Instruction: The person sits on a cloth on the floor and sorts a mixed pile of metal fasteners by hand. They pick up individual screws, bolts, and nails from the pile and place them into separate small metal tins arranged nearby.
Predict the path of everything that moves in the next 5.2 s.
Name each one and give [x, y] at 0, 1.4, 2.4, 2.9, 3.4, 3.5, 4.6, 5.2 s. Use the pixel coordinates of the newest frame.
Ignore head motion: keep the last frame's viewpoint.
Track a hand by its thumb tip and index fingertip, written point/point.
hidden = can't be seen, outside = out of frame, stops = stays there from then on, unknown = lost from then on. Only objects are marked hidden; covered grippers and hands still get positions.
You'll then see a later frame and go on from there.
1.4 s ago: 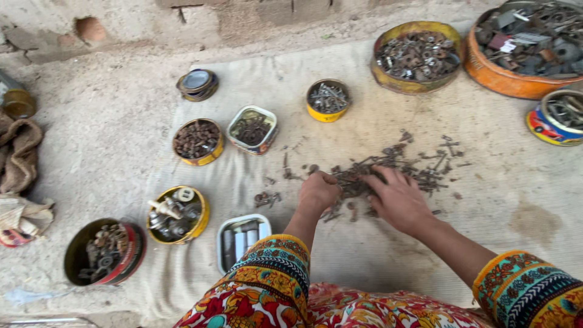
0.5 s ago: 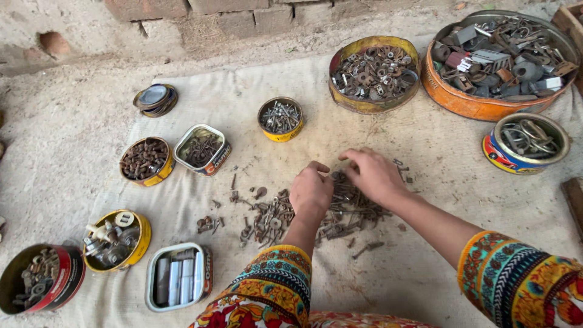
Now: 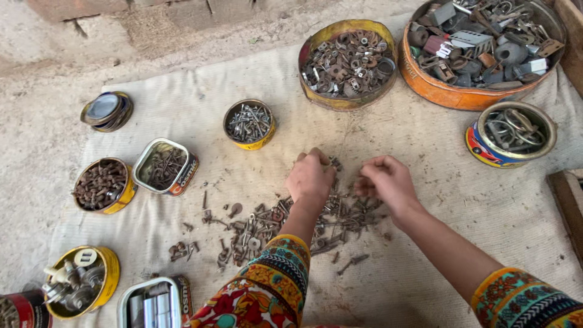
left hand: [331, 170]/[325, 163] [174, 228]/[182, 226] [149, 163]/[154, 155] [153, 178]/[146, 154] [200, 222]/[203, 205] [227, 228]/[230, 210] [316, 192]/[316, 183] [354, 186]/[351, 183]
right hand: [366, 170]/[363, 171] [219, 233]/[221, 215] [176, 161]/[174, 150] [172, 182]/[159, 149] [248, 223]/[233, 206] [282, 227]/[267, 210] [348, 184]/[351, 179] [379, 155]/[373, 156]

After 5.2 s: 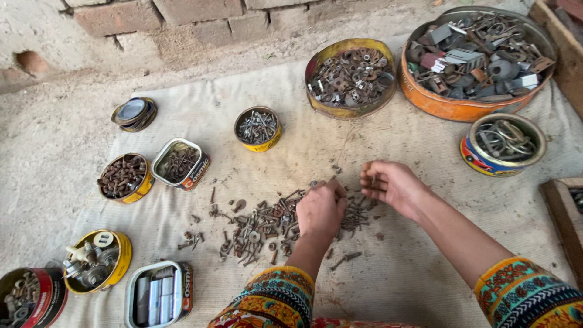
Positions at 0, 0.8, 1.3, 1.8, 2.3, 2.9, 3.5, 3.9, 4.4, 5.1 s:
handful of small screws: hidden [352, 169] [352, 178] [326, 244] hidden hidden [233, 256] hidden hidden hidden
small bunch of rusty screws: hidden hidden [303, 174] [258, 205] [210, 239] [192, 230] [174, 221] hidden hidden [139, 258]
left hand: [344, 200]/[341, 197] [328, 170]/[326, 162] [299, 167]/[303, 172] [252, 226]/[261, 229] [214, 244]/[201, 234] [216, 242]/[209, 232] [169, 209]/[179, 209] [151, 215]/[162, 222] [143, 229]/[155, 236] [138, 231]/[136, 244]
right hand: [368, 171]/[363, 172] [343, 172]/[344, 172] [358, 173]/[349, 168] [308, 224]/[305, 233] [250, 250]/[255, 253] [239, 252]/[248, 255] [224, 244]/[225, 248] [219, 238]/[230, 239] [218, 234]/[227, 231] [216, 238]/[218, 232]

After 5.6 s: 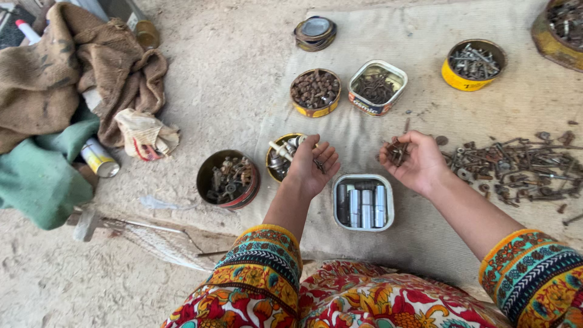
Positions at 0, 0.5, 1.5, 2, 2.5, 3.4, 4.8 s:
pile of mixed rusty fasteners: [515, 169] [515, 169] [515, 169] [515, 169] [515, 169] [494, 162] [471, 160]
handful of small screws: [396, 153] [432, 162] hidden hidden hidden hidden hidden
left hand: [316, 137]/[329, 144] [420, 108]/[419, 132] [443, 100]/[427, 73] [442, 104]/[424, 76] [449, 110]/[430, 82] [489, 181]/[478, 152] [515, 171]/[518, 165]
right hand: [401, 138]/[396, 141] [449, 138]/[429, 145] [450, 89]/[443, 80] [444, 83]/[443, 71] [452, 94]/[448, 73] [539, 171]/[532, 162] outside

